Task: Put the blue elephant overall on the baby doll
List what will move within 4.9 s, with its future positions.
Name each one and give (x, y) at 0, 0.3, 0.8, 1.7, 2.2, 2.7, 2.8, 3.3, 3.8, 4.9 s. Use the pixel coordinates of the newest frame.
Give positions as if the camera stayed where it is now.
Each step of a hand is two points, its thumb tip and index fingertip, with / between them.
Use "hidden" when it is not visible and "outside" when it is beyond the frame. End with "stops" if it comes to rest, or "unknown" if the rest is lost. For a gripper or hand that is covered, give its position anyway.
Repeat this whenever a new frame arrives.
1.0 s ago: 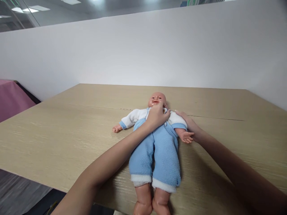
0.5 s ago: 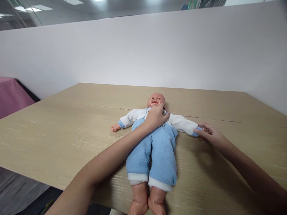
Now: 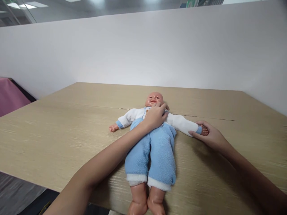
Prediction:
left hand: (167, 112)/(168, 110) (173, 119)/(175, 119) (173, 117)/(172, 116) (173, 117)/(172, 116) (157, 119)/(163, 114) (139, 118)/(138, 120) (138, 119)/(136, 123) (137, 118)/(134, 124) (137, 119)/(136, 117) (178, 122)/(177, 115)
right hand: (191, 132)/(194, 126) (190, 132)/(193, 125) (191, 132)/(197, 125) (191, 132)/(196, 125) (184, 134)/(183, 123) (169, 127)/(172, 133) (168, 126)/(171, 132) (173, 123)/(175, 124) (184, 130)/(186, 120) unknown

